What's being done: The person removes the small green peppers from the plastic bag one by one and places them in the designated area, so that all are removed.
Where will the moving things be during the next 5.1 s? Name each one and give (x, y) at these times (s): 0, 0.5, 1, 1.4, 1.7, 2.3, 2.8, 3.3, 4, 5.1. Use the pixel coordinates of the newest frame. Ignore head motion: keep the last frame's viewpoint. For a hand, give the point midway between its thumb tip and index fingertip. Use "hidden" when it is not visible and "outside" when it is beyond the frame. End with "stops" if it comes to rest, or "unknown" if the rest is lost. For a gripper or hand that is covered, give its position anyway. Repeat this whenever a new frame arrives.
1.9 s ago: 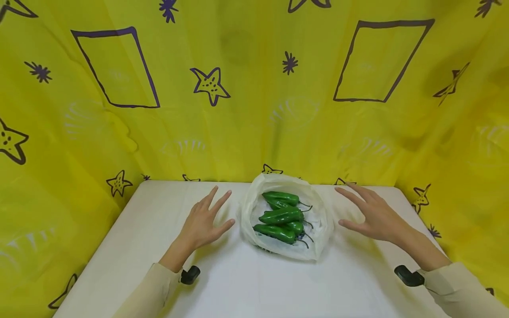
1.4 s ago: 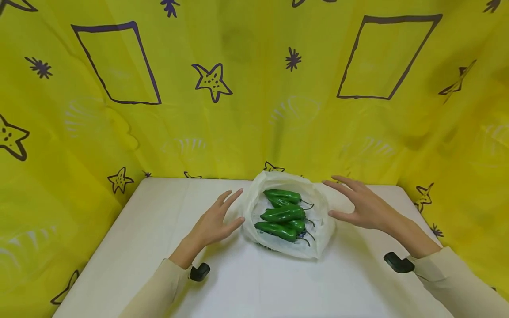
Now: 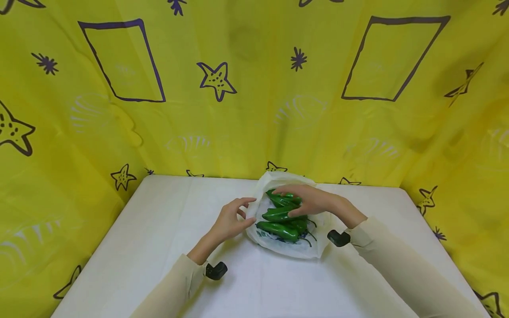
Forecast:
small green pepper: (283, 215) (282, 214) (282, 215) (282, 215) (282, 214) (285, 211) (287, 204) (291, 199) (317, 192) (356, 193)
right hand: (285, 205) (283, 213) (282, 215) (280, 214) (281, 214) (285, 211) (286, 203) (291, 199) (317, 191) (358, 192)

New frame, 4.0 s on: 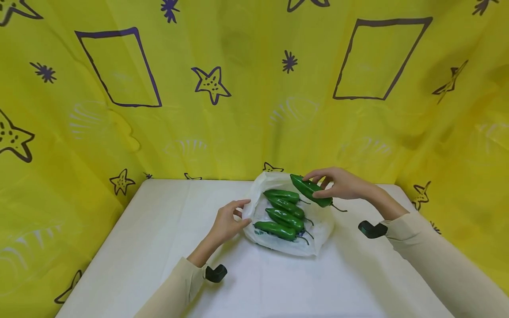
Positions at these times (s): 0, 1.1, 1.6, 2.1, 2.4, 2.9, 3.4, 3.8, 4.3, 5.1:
small green pepper: (312, 191) (350, 191) (353, 193) (349, 197) (347, 201) (348, 205) (348, 207) (348, 207) (348, 207) (346, 211)
right hand: (313, 190) (352, 189) (356, 192) (354, 195) (352, 198) (352, 201) stops

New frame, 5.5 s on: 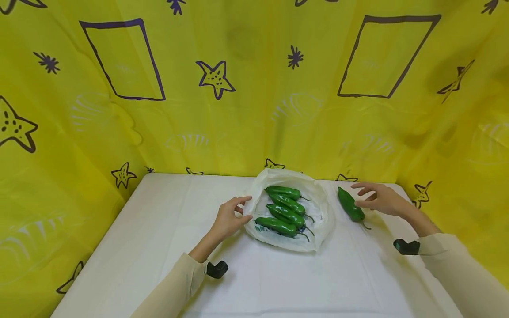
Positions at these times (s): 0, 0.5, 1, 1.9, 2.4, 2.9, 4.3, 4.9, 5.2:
right hand: (358, 197) (357, 191) (352, 188) (328, 189) (312, 193) (294, 201) (277, 228) stops

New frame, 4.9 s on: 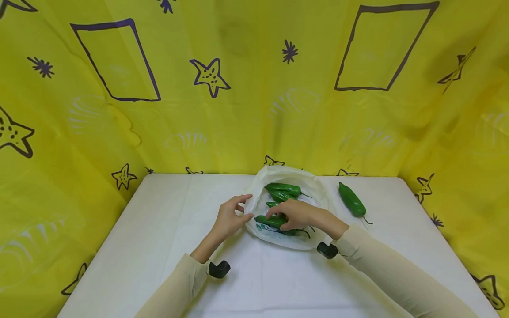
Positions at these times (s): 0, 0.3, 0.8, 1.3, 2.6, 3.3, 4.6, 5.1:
small green pepper: (276, 223) (276, 223) (276, 223) (275, 220) (278, 210) (281, 205) (297, 187) (314, 180)
right hand: (277, 226) (278, 224) (275, 227) (275, 223) (279, 213) (282, 206) (299, 188) (316, 182)

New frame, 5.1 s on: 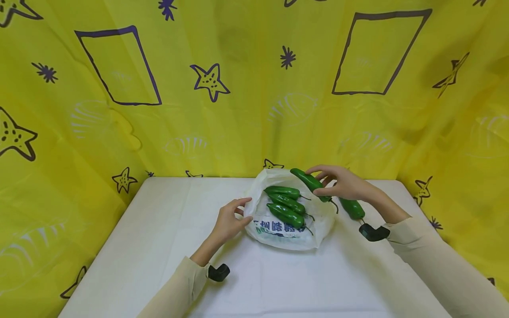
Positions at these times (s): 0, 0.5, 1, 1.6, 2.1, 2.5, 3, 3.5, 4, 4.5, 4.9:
small green pepper: (313, 183) (329, 179) (348, 182) (362, 188) (367, 194) (367, 200) (366, 204) stops
right hand: (315, 184) (334, 181) (352, 183) (367, 186) (370, 193) (371, 198) (369, 202) stops

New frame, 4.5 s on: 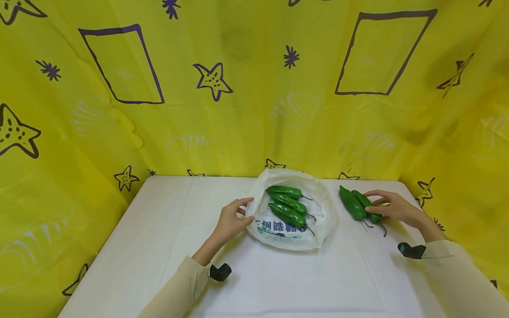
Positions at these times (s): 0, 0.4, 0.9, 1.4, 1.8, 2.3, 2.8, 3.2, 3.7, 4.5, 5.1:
right hand: (369, 203) (371, 204) (374, 202) (370, 193) (365, 184) (358, 182) (348, 182) (338, 184) (324, 186) (305, 193) (292, 200)

